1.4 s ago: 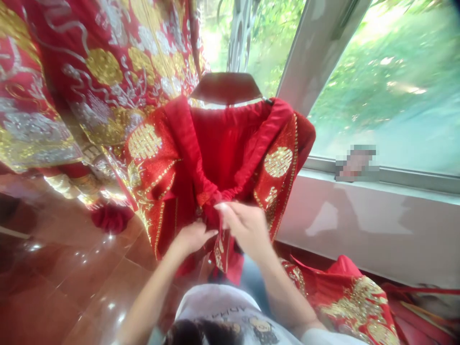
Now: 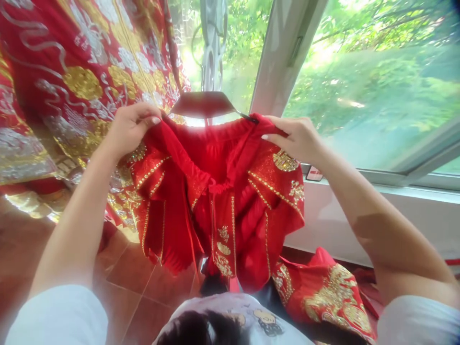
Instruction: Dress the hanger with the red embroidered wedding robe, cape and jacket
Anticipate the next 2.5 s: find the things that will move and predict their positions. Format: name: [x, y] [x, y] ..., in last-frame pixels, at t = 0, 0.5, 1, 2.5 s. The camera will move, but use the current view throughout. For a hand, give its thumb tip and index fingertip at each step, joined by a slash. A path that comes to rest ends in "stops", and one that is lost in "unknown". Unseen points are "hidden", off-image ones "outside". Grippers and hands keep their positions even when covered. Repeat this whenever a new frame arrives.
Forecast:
red garment with gold embroidery and drawstring: [218, 195] [214, 186] [213, 191] [209, 194]
left hand: [159, 116]/[159, 121] [154, 114]/[163, 122] [191, 165]/[195, 152] [193, 219]/[196, 209]
right hand: [265, 135]/[259, 127] [260, 102]/[259, 129] [271, 128]/[273, 144] [204, 208]/[201, 212]

